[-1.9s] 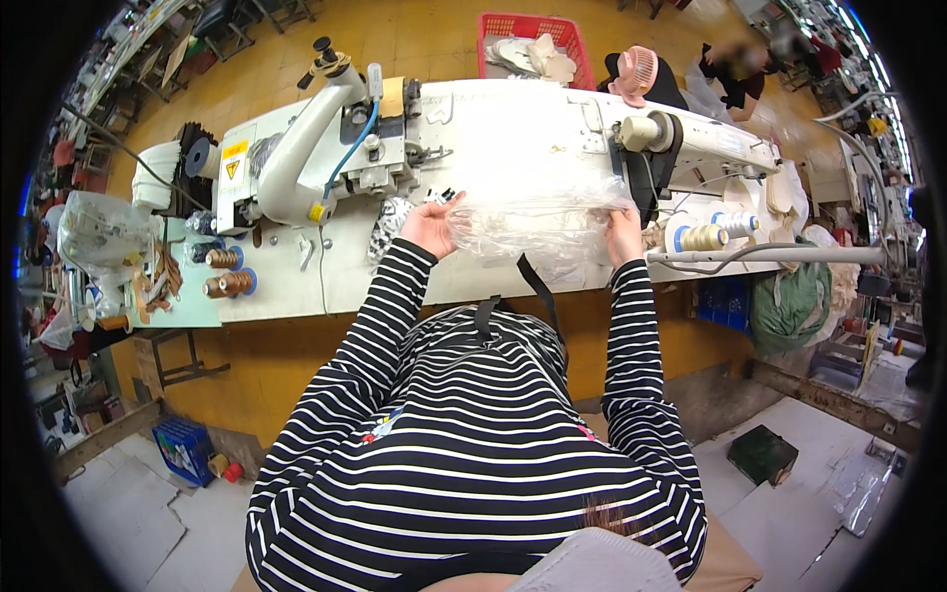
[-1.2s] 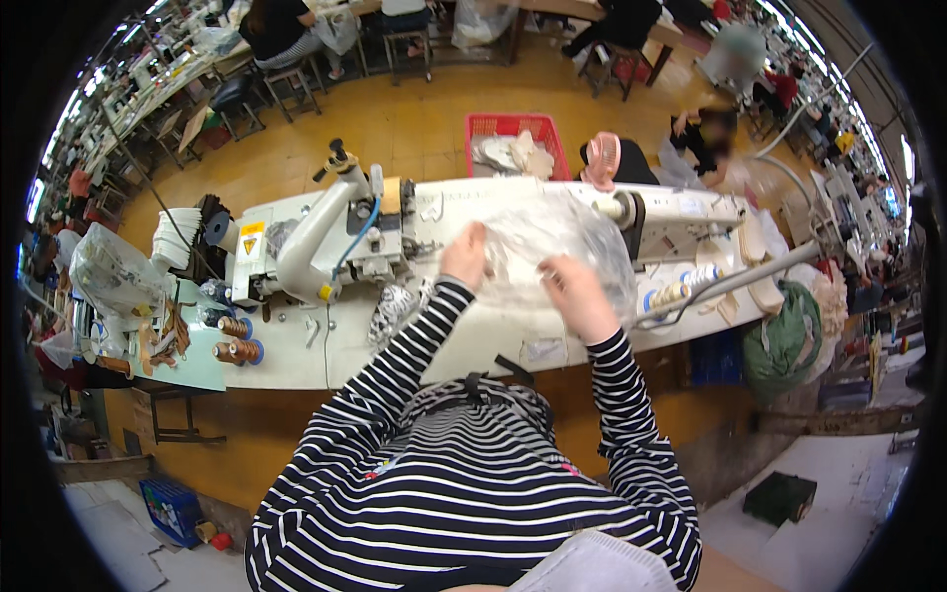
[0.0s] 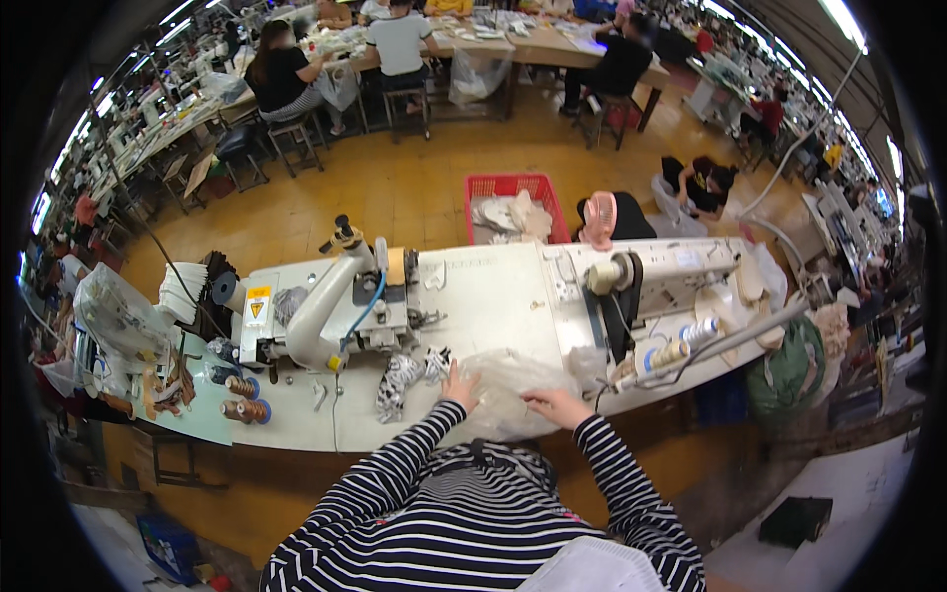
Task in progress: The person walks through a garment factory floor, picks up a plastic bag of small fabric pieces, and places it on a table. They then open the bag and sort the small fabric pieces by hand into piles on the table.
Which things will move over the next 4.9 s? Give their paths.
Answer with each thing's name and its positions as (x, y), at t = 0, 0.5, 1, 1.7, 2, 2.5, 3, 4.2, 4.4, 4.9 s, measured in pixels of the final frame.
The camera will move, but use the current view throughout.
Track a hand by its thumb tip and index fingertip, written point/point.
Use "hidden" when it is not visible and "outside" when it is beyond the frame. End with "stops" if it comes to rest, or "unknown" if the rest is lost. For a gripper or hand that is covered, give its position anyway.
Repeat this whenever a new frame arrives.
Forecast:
small bag of black-and-white labels: (397, 385) (397, 385) (397, 385) (397, 385) (397, 385) (402, 378) (413, 375) (487, 309) stops
small bunch of black-and-white labels: (436, 363) (436, 363) (436, 363) (436, 363) (436, 363) (428, 366) (442, 368) (516, 325) stops
left hand: (475, 401)/(476, 371) (482, 431)/(494, 407) (478, 403)/(482, 393) (481, 423)/(490, 407) (439, 408)/(440, 396) (412, 405)/(375, 383) (415, 398)/(394, 382) (477, 357)/(450, 337) (469, 400)/(437, 385) (424, 435)/(415, 422)
right hand: (533, 406)/(526, 394) (527, 413)/(513, 372) (530, 429)/(513, 412) (517, 413)/(501, 391) (487, 390)/(479, 374) (428, 388)/(421, 353) (442, 369)/(439, 362) (530, 338)/(534, 315) (549, 358)/(555, 336) (556, 388)/(562, 365)

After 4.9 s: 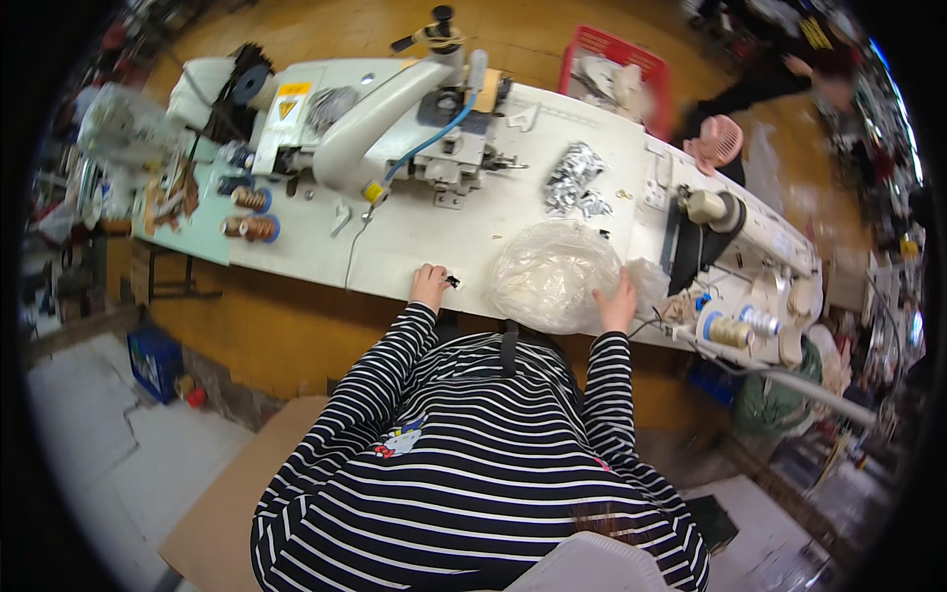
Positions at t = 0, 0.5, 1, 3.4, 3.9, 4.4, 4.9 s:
large clear plastic bag: (556, 275) (532, 301) (522, 289) (450, 246) stops
black-and-white fabric label: (451, 280) (524, 211) (589, 227) stops
left hand: (447, 286)/(442, 270) (515, 215)/(510, 208) (510, 238)/(505, 211) (394, 425)/(393, 421) (396, 428)/(387, 421) (408, 397)/(405, 388) (434, 293)/(446, 256)
right hand: (604, 291)/(621, 270) (582, 341)/(596, 326) (574, 315)/(583, 296) unknown

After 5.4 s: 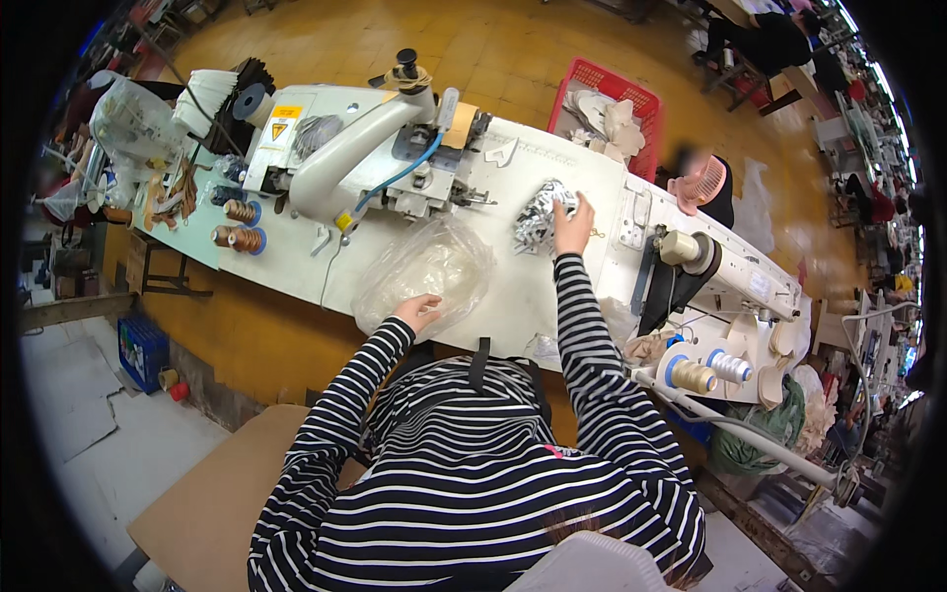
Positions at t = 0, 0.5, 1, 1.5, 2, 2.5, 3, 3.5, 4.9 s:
small bag of black-and-white labels: (542, 215) (542, 233) (523, 254) (512, 235) (515, 224) (522, 229) stops
black-and-white fabric label: hidden hidden hidden hidden hidden (538, 283) (532, 286) (486, 285) hidden
left hand: (437, 315)/(438, 300) (488, 290)/(486, 265) (522, 255)/(515, 241) (520, 238)/(503, 220) (515, 244)/(493, 222) (480, 311)/(471, 285) (525, 294)/(527, 282) (478, 289)/(483, 277) (466, 285)/(470, 277)
right hand: (551, 204)/(573, 195) (552, 231)/(567, 221) (526, 292)/(560, 255) (527, 292)/(538, 280) (538, 298)/(545, 287) (537, 287)/(543, 281) (539, 293)/(534, 288) (524, 294)/(518, 290) (535, 324)/(536, 318)

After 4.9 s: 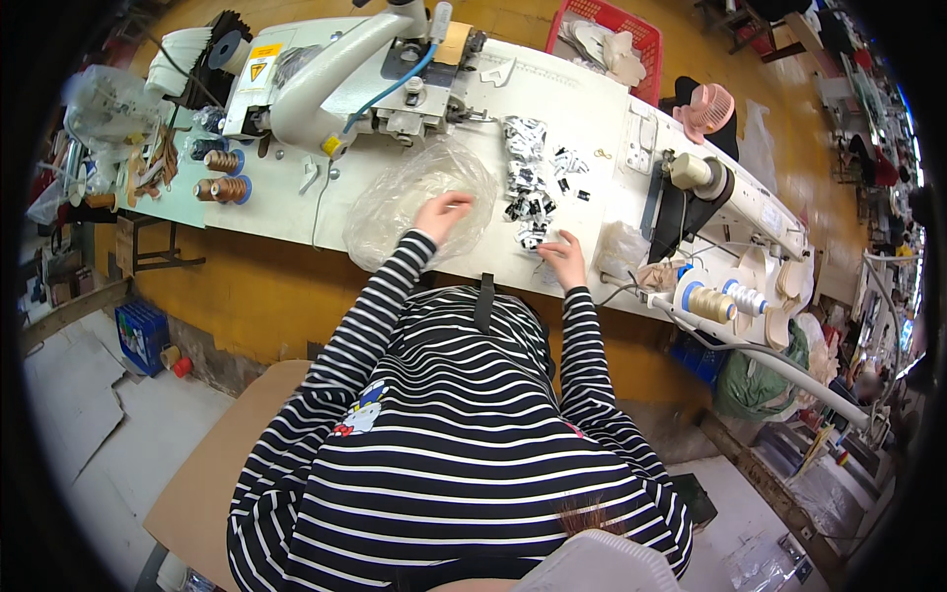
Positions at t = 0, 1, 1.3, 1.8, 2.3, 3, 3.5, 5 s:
black-and-white fabric label: (533, 241) (529, 224) (495, 211) (457, 197) (435, 215) (386, 204) (407, 207) (426, 207)
black-and-white fabric label: hidden hidden (532, 232) (497, 217) (443, 221) (453, 218) hidden hidden
left hand: (466, 209)/(471, 201) (526, 227)/(528, 221) (506, 219)/(505, 213) (465, 204)/(467, 200) (429, 218)/(431, 208) (394, 208)/(393, 200) (416, 217)/(414, 199) (425, 217)/(413, 195)
right hand: (542, 251)/(542, 244) (537, 234)/(534, 228) (548, 235)/(544, 227) (511, 222)/(512, 225) (457, 220)/(458, 217) (467, 218)/(465, 217) (464, 207)/(463, 190) (541, 228)/(554, 220)

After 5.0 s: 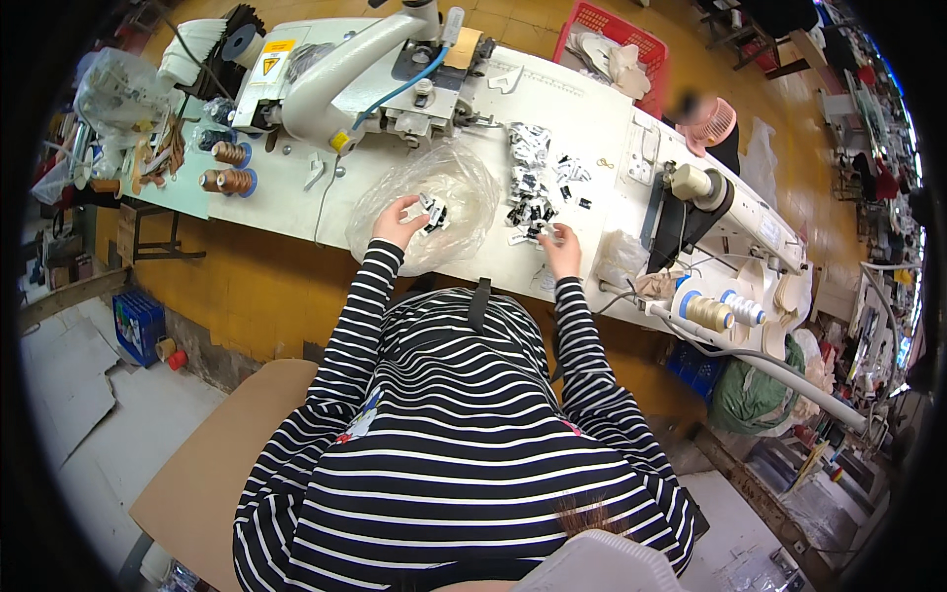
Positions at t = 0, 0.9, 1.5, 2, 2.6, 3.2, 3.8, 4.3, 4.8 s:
black-and-white fabric label: hidden hidden (513, 251) (454, 214) hidden hidden hidden hidden hidden
black-and-white fabric label: hidden hidden hidden hidden (547, 237) (558, 234) (519, 225) (421, 197) hidden
left hand: (428, 218)/(417, 196) (524, 231)/(524, 225) (478, 224)/(481, 211) (455, 217)/(452, 210) (523, 235)/(523, 219) (522, 217)/(519, 214) (515, 236)/(515, 220) (429, 205)/(425, 189) (490, 226)/(492, 216)
right hand: (541, 234)/(555, 227) (551, 241)/(543, 236) (518, 262)/(517, 255) (532, 234)/(543, 224) (549, 245)/(551, 235) (555, 245)/(555, 238) (528, 232)/(528, 221) (556, 246)/(567, 231) (559, 238)/(564, 234)

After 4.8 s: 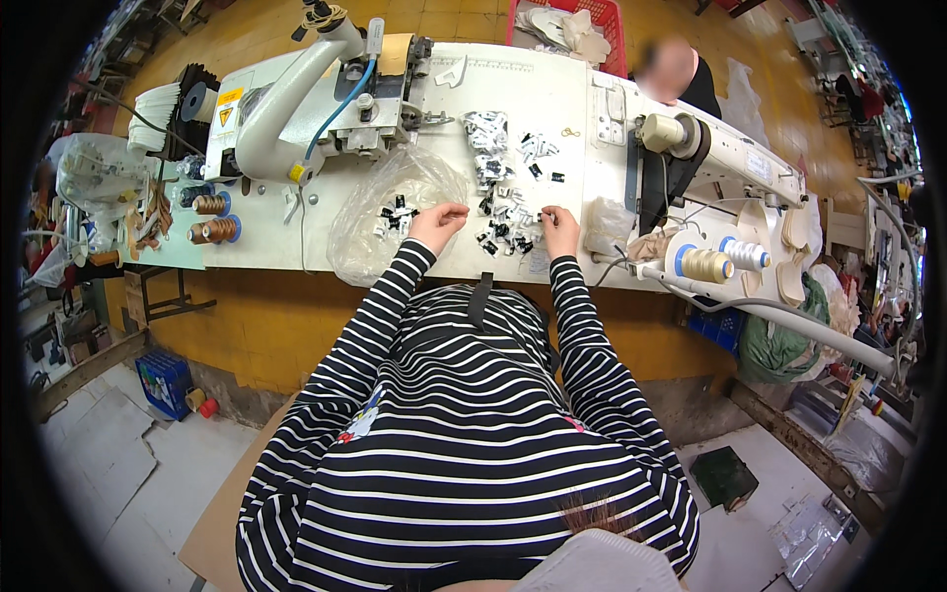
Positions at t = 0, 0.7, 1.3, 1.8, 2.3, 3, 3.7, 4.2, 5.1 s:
black-and-white fabric label: (546, 218) (512, 220) (389, 218) hidden hidden hidden hidden hidden hidden
black-and-white fabric label: hidden hidden (528, 242) (524, 231) (496, 208) hidden hidden hidden hidden
black-and-white fabric label: hidden hidden hidden hidden hidden (525, 244) (426, 206) hidden hidden
black-and-white fabric label: hidden hidden hidden hidden hidden (504, 267) (504, 267) (512, 254) (509, 242)
left hand: (463, 220)/(465, 211) (507, 226)/(506, 210) (394, 224)/(386, 208) (508, 229)/(509, 212) (493, 217)/(494, 212) (448, 223)/(442, 211) (427, 213)/(426, 202) (411, 215)/(409, 202) (481, 235)/(482, 223)
right hand: (541, 217)/(546, 213) (521, 227)/(518, 224) (531, 249)/(538, 226) (534, 232)/(531, 225) (502, 220)/(501, 204) (527, 248)/(532, 241) (510, 252)/(511, 243) (512, 257)/(517, 254) (517, 249)/(519, 246)

